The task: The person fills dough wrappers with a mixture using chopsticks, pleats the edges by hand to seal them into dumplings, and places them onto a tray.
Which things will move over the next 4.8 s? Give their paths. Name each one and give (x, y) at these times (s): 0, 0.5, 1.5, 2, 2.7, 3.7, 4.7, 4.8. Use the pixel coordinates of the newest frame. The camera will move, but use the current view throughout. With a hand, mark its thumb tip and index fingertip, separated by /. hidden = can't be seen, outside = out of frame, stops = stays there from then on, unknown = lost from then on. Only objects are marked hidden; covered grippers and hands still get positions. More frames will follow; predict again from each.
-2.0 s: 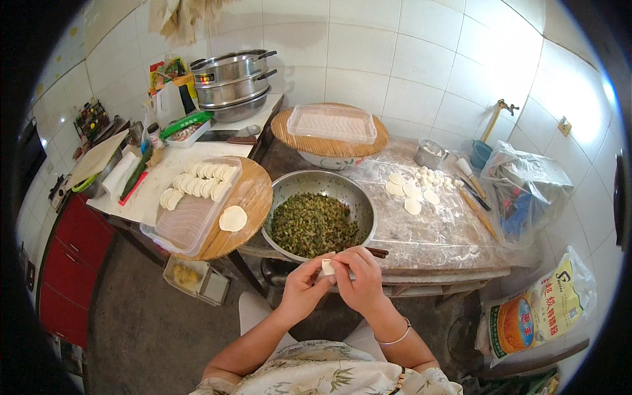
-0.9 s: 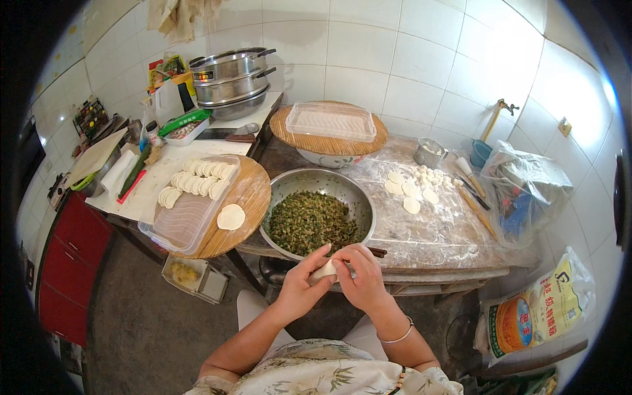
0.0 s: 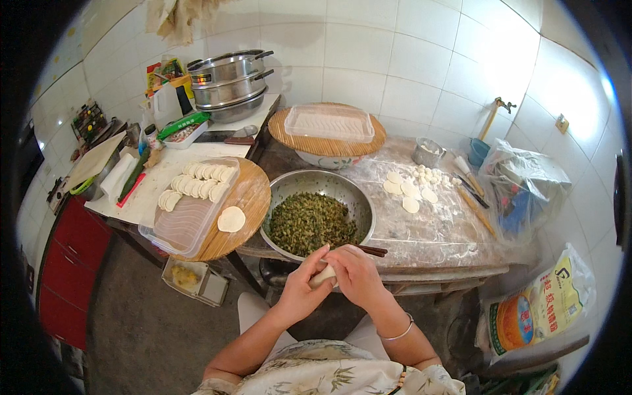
left hand: (333, 281)/(324, 245) (329, 279)/(316, 244) (326, 275)/(321, 251) (331, 284)/(325, 254) (326, 282)/(321, 255) (325, 287)/(322, 260) stops

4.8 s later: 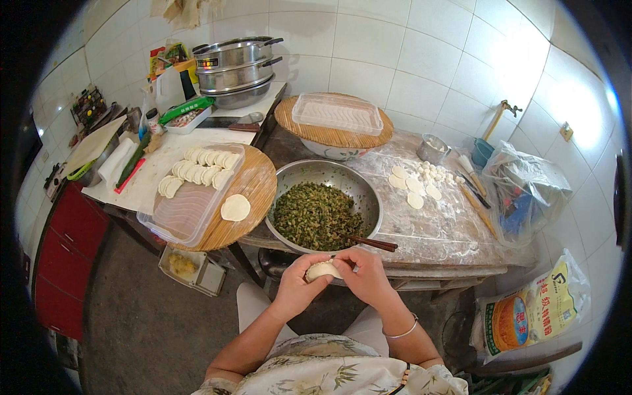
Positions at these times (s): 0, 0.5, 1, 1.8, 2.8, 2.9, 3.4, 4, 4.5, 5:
pleated white dumpling: (323, 271) (319, 272) (319, 271) (312, 271) (188, 188) (188, 186) (185, 187) (180, 189) stops
round dough wrapper: (235, 207) (235, 207) (235, 207) (235, 207) (235, 207) (235, 207) (235, 207) (239, 212) (246, 216) (308, 270)
left hand: (330, 278)/(327, 256) (328, 277)/(326, 259) (327, 276)/(328, 259) (327, 272)/(328, 260) (191, 194)/(190, 184) (191, 194)/(189, 184) (201, 179)/(205, 173) (235, 196)/(241, 188) (245, 210)/(245, 203) (298, 262)/(300, 260)
right hand: (338, 261)/(339, 258) (337, 263)/(336, 258) (336, 263)/(334, 258) (333, 267)/(332, 263) (317, 242)/(313, 238) (318, 243)/(314, 238) (320, 241)/(317, 237) (353, 265)/(350, 261) (336, 264)/(334, 254) (317, 255)/(314, 253)

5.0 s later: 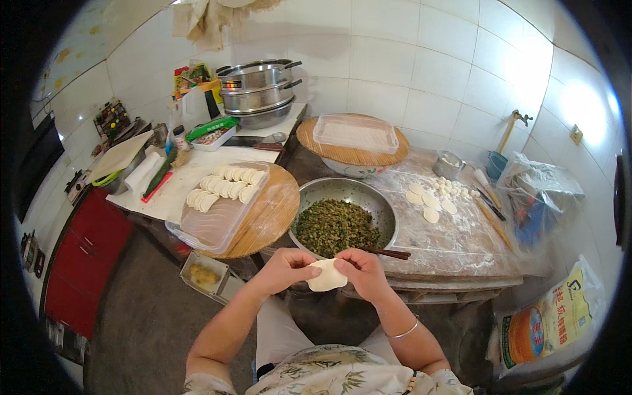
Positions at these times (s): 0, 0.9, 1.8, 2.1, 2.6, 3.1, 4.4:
round dough wrapper: (327, 276) (337, 268) (306, 254) (310, 254) (311, 248) (329, 228) (323, 233)
pair of dark wooden chopsticks: hidden hidden (400, 222) (404, 220) (409, 224) (371, 248) (406, 231)
left hand: (318, 269)/(319, 268) (324, 259)/(336, 258) (310, 263)/(309, 244) (305, 257)/(313, 243) (296, 244)/(312, 236) (302, 215)/(334, 214) (298, 223)/(323, 221)
right hand: (336, 263)/(332, 262) (355, 258)/(350, 261) (401, 216)/(400, 220) (404, 211)/(403, 216) (415, 215)/(408, 219) (379, 257)/(377, 249) (420, 225)/(410, 226)

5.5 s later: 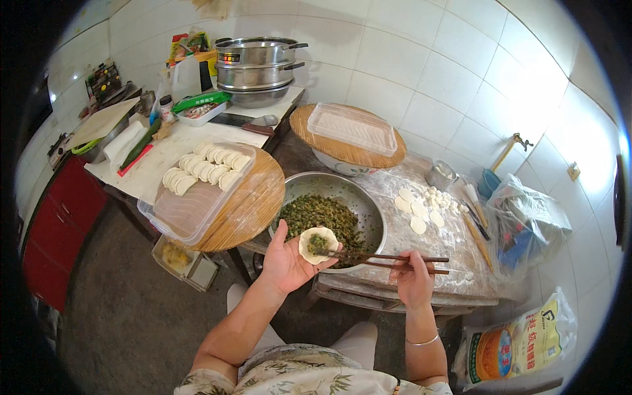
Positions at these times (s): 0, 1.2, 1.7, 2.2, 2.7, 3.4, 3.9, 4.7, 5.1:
round dough wrapper: (318, 245) (315, 237) (312, 233) (308, 228) (321, 241) (316, 245) (317, 249) (322, 253) (321, 255)
pair of dark wooden chopsticks: (388, 262) (379, 248) (386, 253) (394, 259) (387, 260) (383, 259) (381, 261) (379, 262) (384, 261)
left hand: (279, 220)/(323, 227) (284, 215)/(319, 219) (277, 215)/(318, 217) (270, 211)/(312, 211) (281, 217)/(330, 225) (273, 222)/(321, 226) (275, 223)/(324, 231) (281, 225)/(329, 235) (281, 225)/(329, 236)
right hand: (419, 253)/(408, 253) (400, 243)/(389, 243) (418, 250)/(405, 249) (419, 258)/(408, 257) (413, 256)/(400, 256) (413, 255)/(401, 255) (410, 257)/(398, 258) (405, 256)/(393, 258) (412, 255)/(401, 256)

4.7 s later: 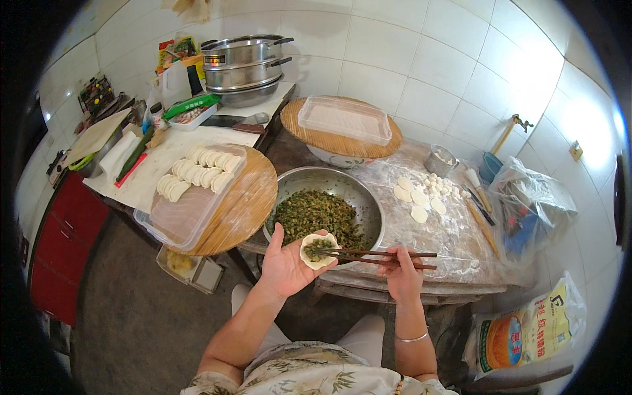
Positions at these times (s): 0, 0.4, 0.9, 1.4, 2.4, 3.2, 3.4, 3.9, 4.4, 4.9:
round dough wrapper: (319, 250) (318, 252) (305, 248) (310, 254) (334, 289) stops
pair of dark wooden chopsticks: (376, 257) (382, 256) (391, 251) (377, 258) stops
left hand: (275, 224)/(325, 232) (276, 224)/(325, 233) (270, 225)/(310, 229) (287, 236)/(318, 239) (323, 300)/(333, 274) (323, 298)/(329, 272) (327, 299)/(333, 275) (331, 297)/(337, 276) (332, 293)/(338, 275) (334, 292)/(341, 276)
right hand: (405, 249)/(393, 251) (412, 248)/(401, 249) (404, 243)/(394, 244) (354, 285)/(360, 280) (349, 297)/(346, 285) (355, 288)/(355, 281) (356, 289)/(357, 282) (354, 289)/(356, 282) (352, 286)/(354, 282) (349, 286)/(353, 279)

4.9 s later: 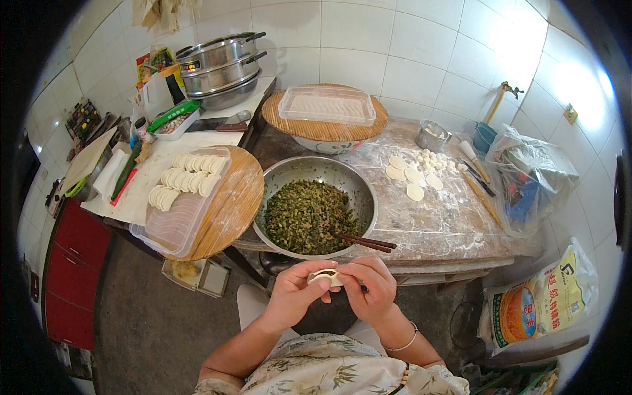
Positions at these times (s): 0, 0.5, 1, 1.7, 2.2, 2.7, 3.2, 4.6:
left hand: (327, 281)/(333, 264) (328, 278)/(339, 258) (324, 280)/(329, 258) (329, 286)/(333, 264) (329, 286)/(334, 264) (330, 286)/(332, 263) (329, 282)/(333, 261) (335, 288)/(329, 252)
right hand: (341, 274)/(344, 267) (351, 264)/(353, 260) (336, 284)/(339, 269) (342, 275)/(345, 269) (339, 275)/(341, 268) (336, 274)/(337, 266) (337, 269)/(338, 264) (342, 266)/(341, 264)

